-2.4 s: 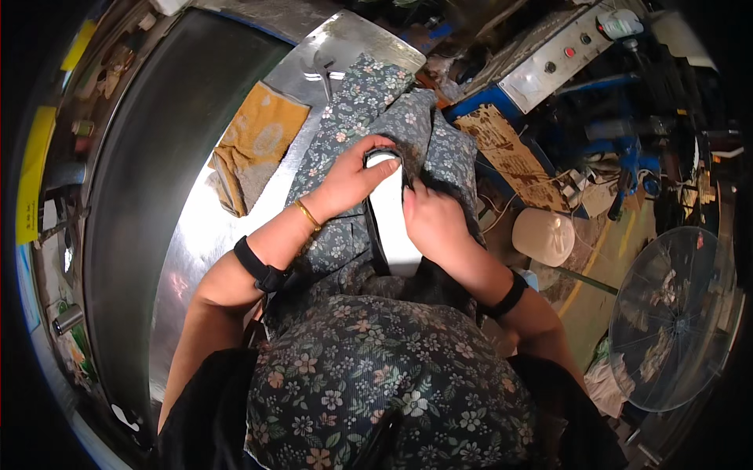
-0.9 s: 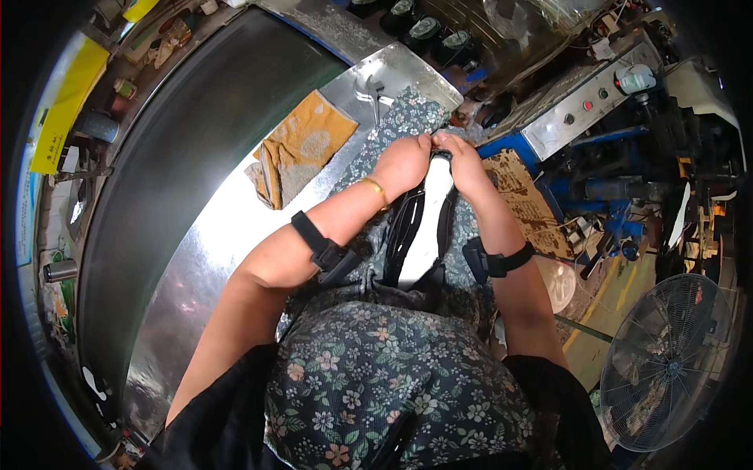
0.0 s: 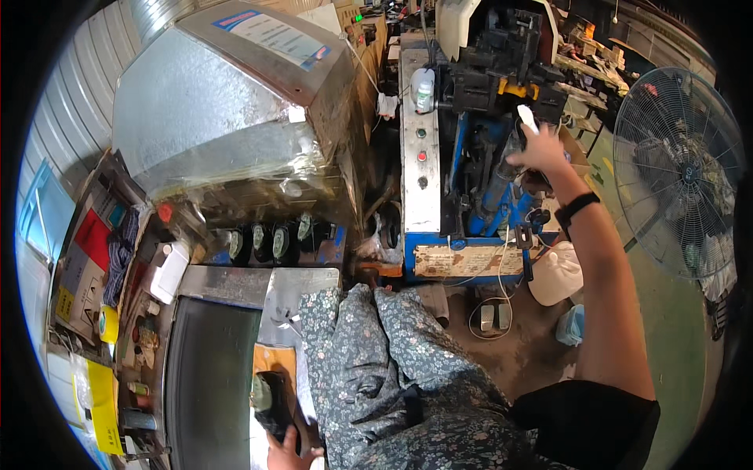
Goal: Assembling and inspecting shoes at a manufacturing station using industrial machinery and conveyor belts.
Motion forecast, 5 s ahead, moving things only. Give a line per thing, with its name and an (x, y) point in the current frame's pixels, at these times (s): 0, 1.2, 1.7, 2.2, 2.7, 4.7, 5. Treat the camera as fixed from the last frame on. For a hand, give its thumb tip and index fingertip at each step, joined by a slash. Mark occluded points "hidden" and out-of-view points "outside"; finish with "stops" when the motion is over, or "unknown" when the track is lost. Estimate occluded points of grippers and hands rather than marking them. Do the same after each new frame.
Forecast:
black patent shoe with white insole: (274, 405) (291, 420) (291, 420) (291, 420) (291, 420) (516, 151) (536, 126)
black shoe on green last: (527, 139) (203, 257) (225, 230) stops
black shoe on green last: (239, 246) (239, 246) (248, 233) (235, 229) stops
black shoe on green last: (261, 242) (261, 242) (261, 242) (260, 231) (247, 228) stops
black shoe on green last: (284, 246) (284, 246) (284, 246) (284, 246) (282, 236) (272, 221) (272, 221)
left hand: (306, 446)/(283, 428) (218, 272)/(198, 266) (252, 244)/(236, 233) (271, 239)/(268, 240) (294, 253)/(285, 230) (363, 404)/(363, 390) (364, 399)/(365, 392)
right hand: (516, 153)/(517, 128) (393, 355)/(387, 348) (387, 345)/(381, 335) (394, 354)/(387, 345) (391, 350)/(382, 342) (507, 212)/(516, 164) (543, 155)/(543, 117)

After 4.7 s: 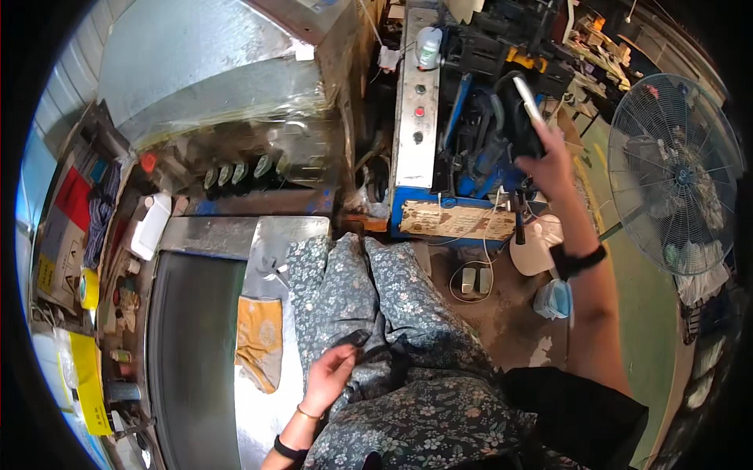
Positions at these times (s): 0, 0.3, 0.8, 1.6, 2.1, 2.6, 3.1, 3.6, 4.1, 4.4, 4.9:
black patent shoe with white insole: (526, 115) (545, 96) (540, 108) hidden hidden hidden hidden hidden hidden hidden hidden
black patent shoe with white insole: hidden hidden hidden outside outside (198, 463) (254, 392) (337, 355) (344, 343) (344, 339) (333, 337)
left hand: (356, 359)/(356, 345) (356, 354)/(356, 347) (358, 355)/(357, 348) (279, 413)/(273, 407) outside outside (301, 358)/(325, 343) (341, 294)/(337, 281) (349, 316)/(344, 295) (344, 308)/(342, 286) (328, 312)/(317, 313)
right hand: (511, 172)/(523, 128) (546, 125)/(550, 90) (526, 130)/(535, 106) unknown

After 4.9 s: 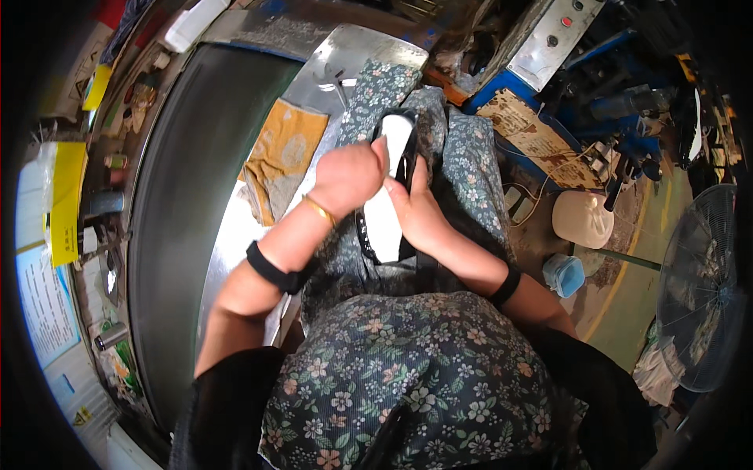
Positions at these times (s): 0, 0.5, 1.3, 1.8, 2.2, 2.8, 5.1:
black patent shoe with white insole: hidden (687, 130) (687, 130) (689, 113) (431, 178) (413, 200) outside
black patent shoe with white insole: (387, 188) (409, 196) (354, 140) (310, 160) (310, 160) (310, 160) (307, 152)
left hand: (383, 156)/(367, 151) (391, 128)/(376, 176) (357, 203)/(332, 144) (363, 223)/(356, 202) (442, 128)/(438, 101) (414, 144)/(417, 140) (312, 137)/(289, 121)
right hand: (390, 183)/(420, 158) (445, 118)/(428, 151) (528, 94)/(520, 88) (664, 132)/(691, 126) (427, 229)/(442, 167) (418, 121)/(397, 118) (362, 104)/(363, 80)

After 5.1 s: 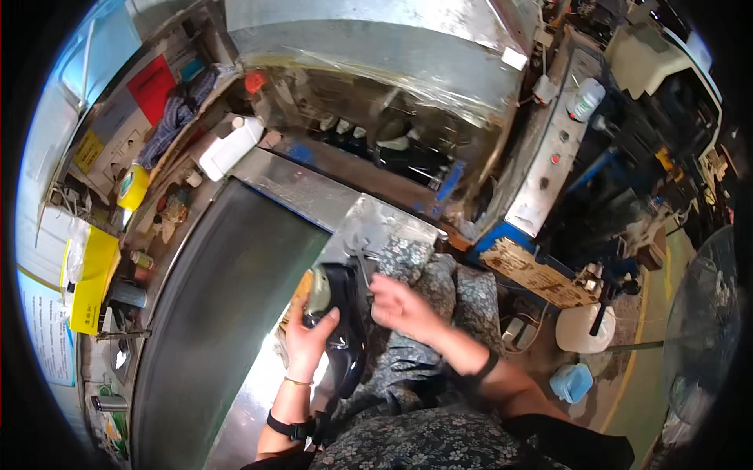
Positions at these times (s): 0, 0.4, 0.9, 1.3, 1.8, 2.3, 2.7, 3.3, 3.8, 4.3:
black patent shoe with white insole: (339, 323) (637, 228) (667, 204) (668, 206) (668, 185) (673, 175) stops
left hand: (344, 313)/(322, 292) (417, 366)/(418, 340) (395, 365)/(395, 355) (397, 363)/(397, 354) (398, 363)/(399, 359) (398, 358)/(397, 353) stops
right hand: (386, 284)/(386, 258) (620, 271)/(644, 236) (658, 226)/(668, 199) (648, 222)/(662, 203) (650, 193)/(662, 177) (657, 182)/(667, 166) (658, 180)/(668, 164) (659, 180)/(669, 164) (662, 173)/(671, 158) (663, 175)/(672, 160)

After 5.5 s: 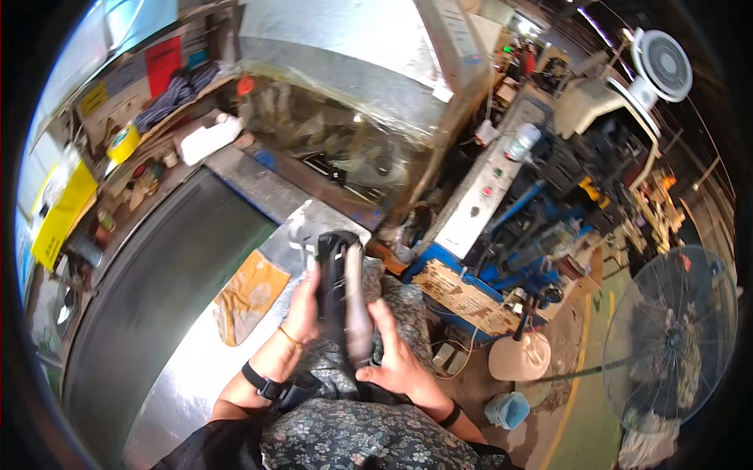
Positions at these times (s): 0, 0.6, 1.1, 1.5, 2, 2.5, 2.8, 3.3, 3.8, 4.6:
black patent shoe with white insole: (344, 296) (312, 249) (303, 170) stops
black patent shoe with white insole: hidden (95, 393) (95, 393) (95, 393) (95, 393) (95, 393) (97, 394) (120, 350) (192, 257) (372, 352)
orange and grey cloth: (249, 296) (252, 296) (248, 299) (180, 389) (198, 399) (258, 316) stops
left hand: (319, 268)/(345, 274) (255, 335)/(243, 309) (285, 293)/(278, 269) (196, 382)/(181, 365) (212, 386)/(194, 372) (227, 309)/(214, 287) (112, 394)/(95, 384) (143, 356)/(137, 358) (202, 295)/(191, 278) (368, 279)/(386, 296)
right hand: (371, 364)/(397, 300) (329, 240)/(322, 233) (311, 312)/(308, 303) (325, 312)/(324, 308) (313, 313)/(311, 308) (329, 318)/(323, 312) (350, 324)/(342, 319) (348, 329)/(337, 323) (338, 331)/(328, 323) (373, 319)/(372, 302)

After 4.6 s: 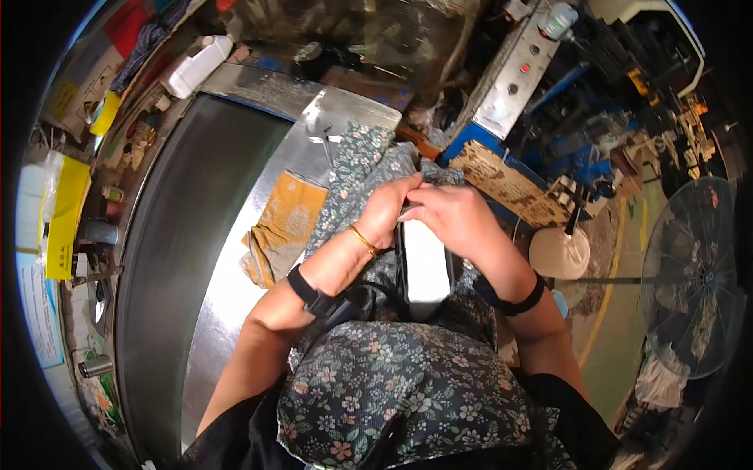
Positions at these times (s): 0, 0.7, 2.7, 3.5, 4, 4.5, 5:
black patent shoe with white insole: (424, 256) (414, 242) (371, 239) (630, 124) (634, 120) (635, 119) (635, 99)
left hand: (404, 165)/(427, 183) (389, 218)/(386, 202) (366, 169)/(374, 180) (385, 263)/(389, 250) (388, 263)/(390, 253) (388, 257)/(392, 248) (388, 254)/(384, 252)
right hand: (416, 212)/(413, 191) (412, 225)/(396, 253) (380, 161)/(380, 163) (619, 155)/(637, 132) (626, 136)/(638, 120) (617, 129)/(634, 118) (618, 106)/(632, 95)

